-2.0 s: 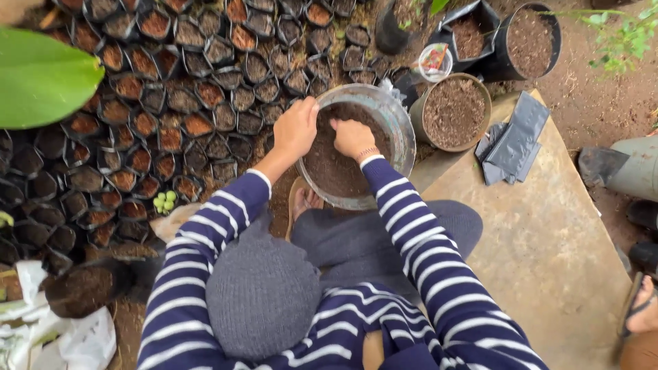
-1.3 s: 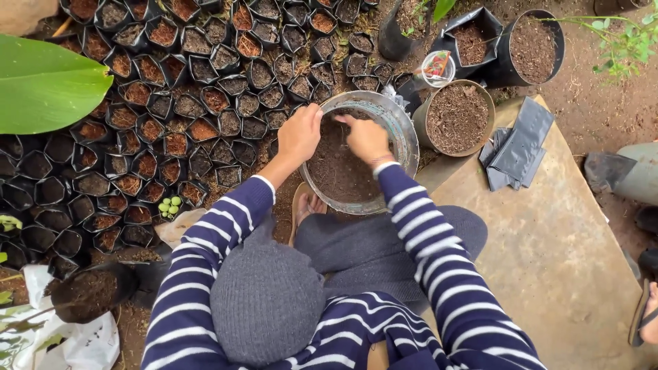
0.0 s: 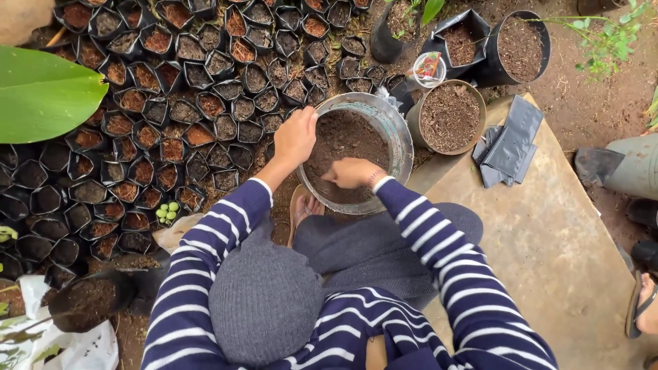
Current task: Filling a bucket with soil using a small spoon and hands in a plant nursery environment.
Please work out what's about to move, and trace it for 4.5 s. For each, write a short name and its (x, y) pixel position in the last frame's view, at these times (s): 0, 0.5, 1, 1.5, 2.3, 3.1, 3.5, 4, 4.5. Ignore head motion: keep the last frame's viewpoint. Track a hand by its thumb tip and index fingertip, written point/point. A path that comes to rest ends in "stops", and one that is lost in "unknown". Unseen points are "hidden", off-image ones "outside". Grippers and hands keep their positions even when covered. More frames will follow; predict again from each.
small pink spoon: (326, 178) (325, 124) (344, 180) (322, 133) hidden (320, 143) (337, 180) (319, 124) (328, 176)
right hand: (332, 181)/(328, 182) (339, 135)/(326, 127) (352, 179)/(348, 184) (330, 140)/(325, 137) (362, 172)/(365, 172) (327, 152)/(322, 145) (348, 183)/(342, 183) (327, 132)/(317, 125) (338, 181)/(328, 181)

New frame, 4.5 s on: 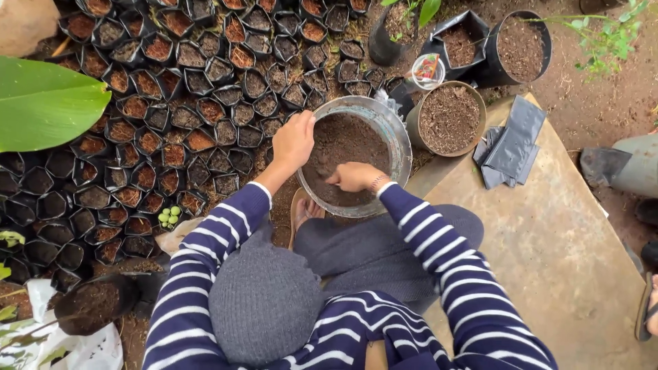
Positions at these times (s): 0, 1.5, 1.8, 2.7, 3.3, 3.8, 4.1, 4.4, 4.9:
small pink spoon: (329, 180) (336, 131) (337, 158) (341, 125) (346, 180) (333, 137) (335, 153) (343, 181) (328, 143)
right hand: (339, 184)/(329, 185) (340, 134)/(343, 134) (342, 159)/(348, 161) (340, 127)/(347, 130) (348, 177)/(348, 181) (338, 141)/(340, 141) (337, 157)/(340, 158) (349, 185)/(348, 185) (339, 152)/(329, 146)

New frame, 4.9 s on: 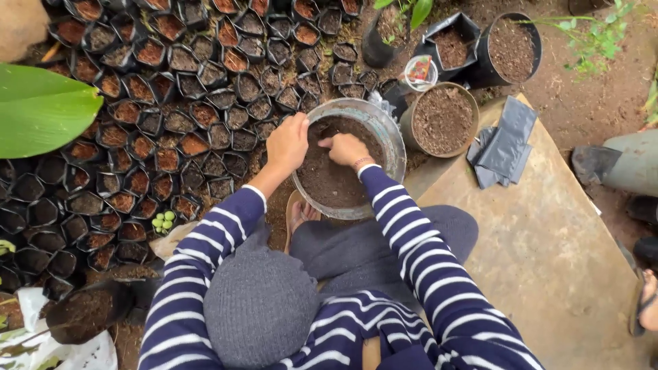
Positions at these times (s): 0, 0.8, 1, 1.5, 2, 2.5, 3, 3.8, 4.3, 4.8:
small pink spoon: (323, 143) (334, 117) (318, 133) (328, 178) (324, 131) hidden hidden (335, 145) (341, 156) (375, 147)
left hand: (305, 121)/(306, 123) (307, 120)/(306, 121) (306, 119)/(305, 120) (304, 118)/(305, 120) (303, 120)/(303, 121) (302, 118)/(303, 118) (302, 119)/(303, 120) (303, 117)/(304, 118) (303, 115)/(303, 118) (324, 122)/(307, 112)
right hand: (334, 151)/(324, 146) (345, 130)/(337, 117) (325, 146)/(318, 133) (335, 184)/(333, 184) (328, 136)/(328, 136) (339, 170)/(342, 171) (361, 132)/(360, 134) (345, 152)/(337, 149) (346, 161)/(347, 163) (396, 165)/(383, 150)

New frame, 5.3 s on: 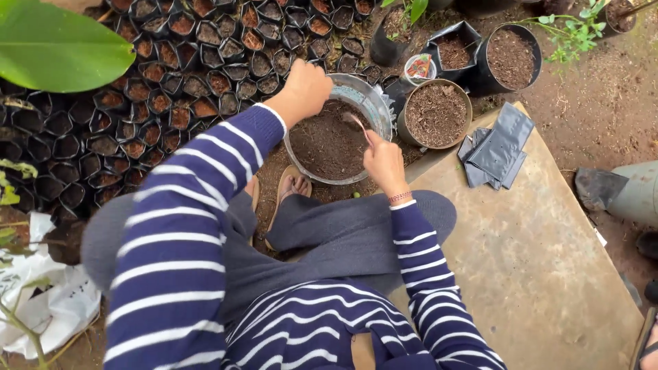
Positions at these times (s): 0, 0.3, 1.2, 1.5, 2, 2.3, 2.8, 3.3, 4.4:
worn grey bucket of soil: (337, 129) (339, 132) (345, 127) (343, 127) (344, 127) (344, 129) (345, 129) (346, 132) (356, 145)
small pink spoon: (356, 122) (367, 144) (376, 138) (377, 142) (374, 136) (373, 136) (377, 148) (380, 146) (384, 131)
left hand: (317, 95)/(311, 89) (309, 109)/(293, 93) (312, 112)/(298, 87) (311, 112)/(299, 86) (308, 109)/(296, 88) (306, 110)/(298, 89) (304, 108)/(297, 93) (299, 114)/(299, 105) (321, 133)/(302, 123)
right hand: (374, 150)/(365, 137) (375, 148)/(381, 153) (390, 150)/(391, 148) (391, 155)/(391, 149) (388, 153)/(384, 144) (391, 161)/(386, 147) (375, 168)/(389, 175) (386, 167)/(390, 170) (390, 141)/(395, 139)

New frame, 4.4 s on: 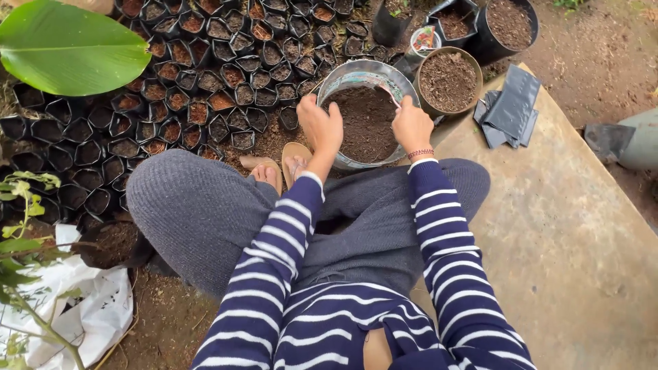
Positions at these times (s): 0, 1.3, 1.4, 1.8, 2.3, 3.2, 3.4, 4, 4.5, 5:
worn grey bucket of soil: (368, 115) (364, 123) (363, 126) (346, 127) (342, 127) (344, 118) (344, 111) (346, 100) (356, 112) (351, 111)
small pink spoon: (393, 100) (354, 108) (352, 113) (320, 127) (346, 130) (356, 103) (368, 93) (374, 76) (372, 79) (372, 90)
left hand: (334, 105)/(314, 97) (324, 92)/(319, 93) (322, 95)/(316, 100) (294, 118)/(290, 126) (291, 120)/(285, 127) (271, 90)/(253, 106) (279, 85)/(263, 86) (297, 103)/(287, 105) (332, 113)/(317, 125) (321, 138)/(318, 141)
right hand: (399, 109)/(404, 107) (367, 106)/(356, 96) (362, 113)/(354, 100) (330, 127)/(322, 117) (348, 123)/(357, 122) (369, 105)/(367, 103) (382, 97)/(381, 95) (392, 81)/(389, 85) (387, 85)/(391, 85) (386, 95)/(387, 101)

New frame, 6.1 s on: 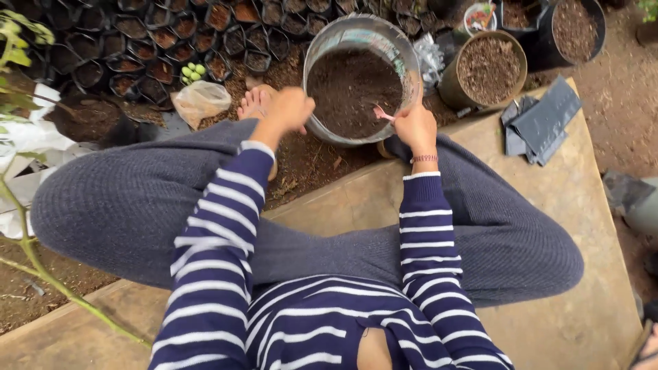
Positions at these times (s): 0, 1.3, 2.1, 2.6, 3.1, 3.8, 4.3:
worn grey bucket of soil: (362, 81) (304, 128) (311, 120) stops
small pink spoon: (383, 114) (315, 107) (315, 107) (315, 107) (315, 107) (315, 107) hidden
left hand: (311, 107)/(304, 120) (313, 88)/(293, 87) (323, 76)/(320, 77) (318, 90)/(316, 90) (302, 81)/(300, 86) (261, 71)/(257, 40) (225, 103)/(220, 98)
right hand: (397, 121)/(393, 122) (405, 35)/(414, 41) (393, 139)/(390, 145) (392, 142)/(392, 149) (413, 111)/(418, 117) (255, 57)/(273, 71) (284, 113)/(296, 119)

